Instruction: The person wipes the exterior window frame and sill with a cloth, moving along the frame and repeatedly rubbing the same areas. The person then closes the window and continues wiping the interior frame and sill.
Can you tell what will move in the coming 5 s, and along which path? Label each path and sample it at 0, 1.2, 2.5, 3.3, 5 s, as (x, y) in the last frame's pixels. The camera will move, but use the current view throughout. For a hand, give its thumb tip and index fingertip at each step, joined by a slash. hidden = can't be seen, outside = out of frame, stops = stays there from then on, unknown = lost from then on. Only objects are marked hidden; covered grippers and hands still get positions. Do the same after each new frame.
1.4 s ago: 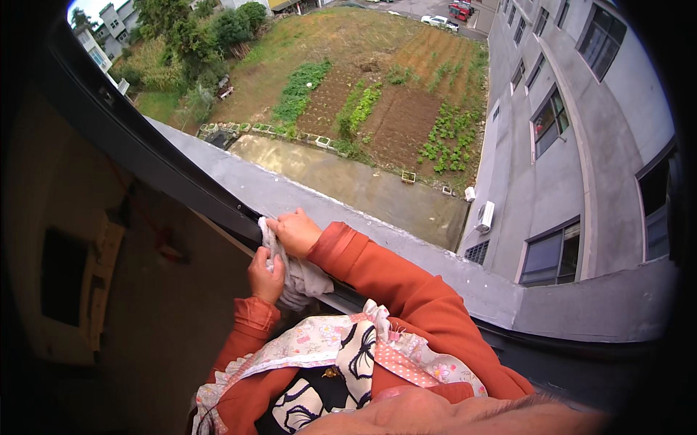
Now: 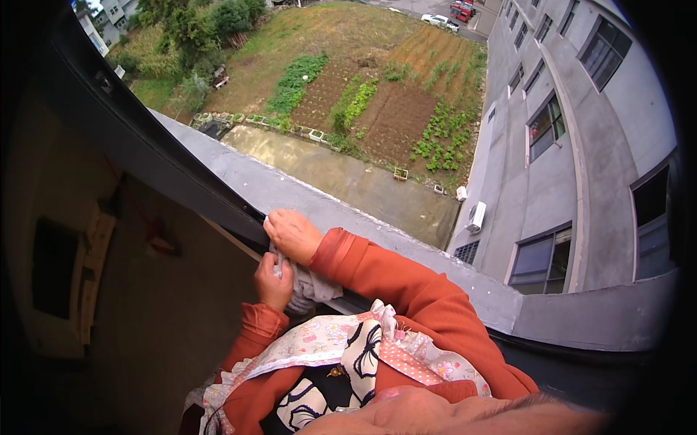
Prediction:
light grey cloth: (305, 285) (311, 285) (305, 274) (310, 277) (388, 311)
left hand: (286, 262)/(279, 263) (294, 265)/(286, 262) (289, 255)/(285, 248) (293, 249)/(290, 245) (386, 301)/(385, 297)
right hand: (274, 235)/(275, 232) (295, 246)/(293, 239) (285, 228)/(287, 225) (289, 225)/(290, 224) (390, 287)/(381, 273)

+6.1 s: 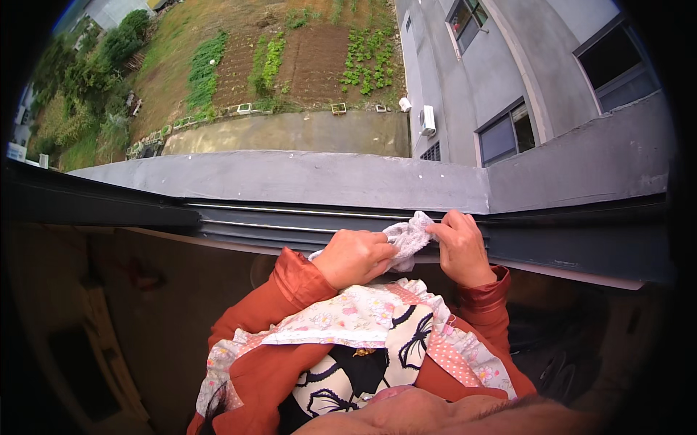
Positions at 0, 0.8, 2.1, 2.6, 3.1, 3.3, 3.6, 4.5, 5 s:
light grey cloth: (405, 239) (367, 263) (436, 242) (442, 236) (381, 235) (325, 235) (278, 244) (228, 237) (231, 232)
left hand: (385, 261)/(392, 252) (299, 274)/(312, 264) (404, 237)/(408, 229) (424, 232)/(424, 223) (351, 217)/(349, 211) (293, 226)/(290, 215) (249, 243)/(242, 234) (240, 268)/(242, 256) (253, 253)/(253, 242)
right hand: (443, 237)/(431, 229) (443, 254)/(438, 254) (465, 256)/(474, 239) (466, 243)/(475, 231) (415, 236)/(421, 238) (365, 235)/(368, 233) (315, 232)/(317, 226) (209, 208)/(195, 212) (202, 209)/(190, 208)

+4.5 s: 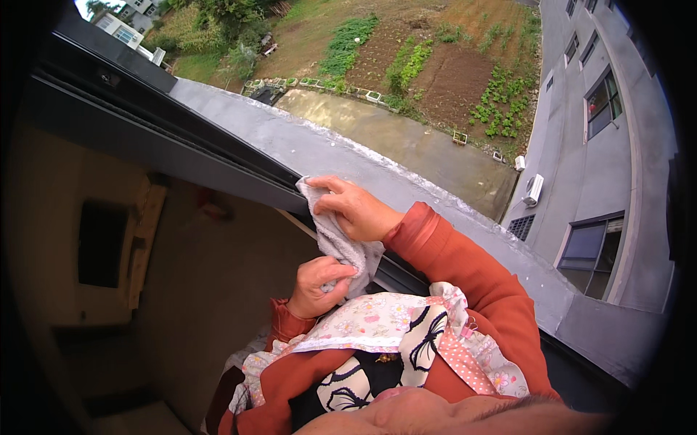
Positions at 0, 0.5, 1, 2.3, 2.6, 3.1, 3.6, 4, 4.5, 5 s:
light grey cloth: (346, 246) (347, 238) (349, 251) (372, 234) (379, 232) (382, 231) (369, 243) (351, 234) (348, 236) (344, 236)
left hand: (343, 278)/(352, 271) (359, 267)/(364, 259) (359, 266)/(362, 257) (381, 246)/(382, 236) (387, 233)/(388, 224) (387, 229)/(388, 219) (354, 215)/(343, 210) (318, 188)/(304, 188) (315, 193)/(302, 187) (314, 190)/(299, 184)
right hand: (340, 208)/(325, 206) (327, 201)/(316, 194) (314, 206)/(319, 205) (349, 204)/(342, 195) (352, 190)/(344, 184) (353, 187)/(354, 178) (344, 189)/(344, 184) (335, 187)/(336, 188) (335, 194)/(330, 192) (337, 197)/(338, 198)

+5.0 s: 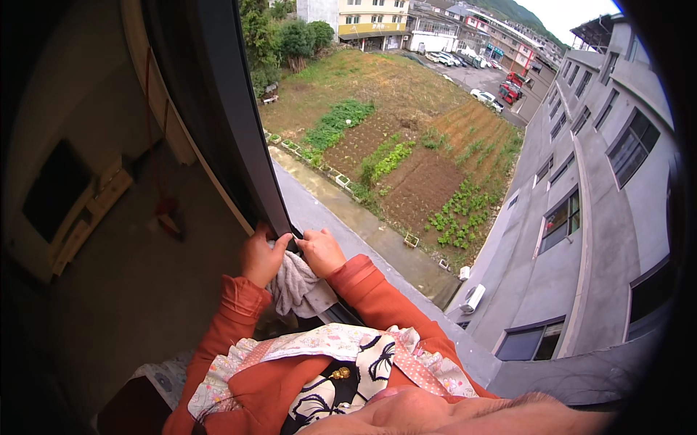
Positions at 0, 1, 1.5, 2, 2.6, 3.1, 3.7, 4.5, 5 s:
left hand: (288, 236)/(276, 226) (286, 237)/(275, 227) (286, 237)/(274, 228) (286, 236)/(274, 228) (283, 240)/(273, 229) (274, 250)/(264, 240) (277, 251)/(267, 241) (276, 246)/(267, 237) (279, 244)/(269, 232)
right hand: (302, 250)/(302, 252) (308, 245)/(307, 239) (299, 245)/(297, 244) (302, 253)/(303, 255) (338, 277)/(329, 274) (309, 246)/(306, 233) (287, 248)/(288, 250) stops

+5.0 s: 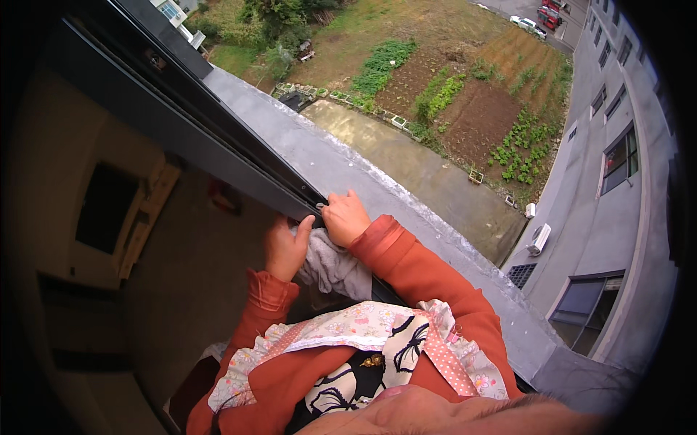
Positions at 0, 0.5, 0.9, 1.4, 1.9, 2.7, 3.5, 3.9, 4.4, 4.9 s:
right hand: (330, 220)/(331, 220) (333, 215)/(333, 212) (335, 204)/(338, 200) (335, 219)/(338, 221) (332, 226)/(335, 226) (328, 213)/(324, 210) (332, 217)/(325, 214) (328, 218)/(326, 219) stops

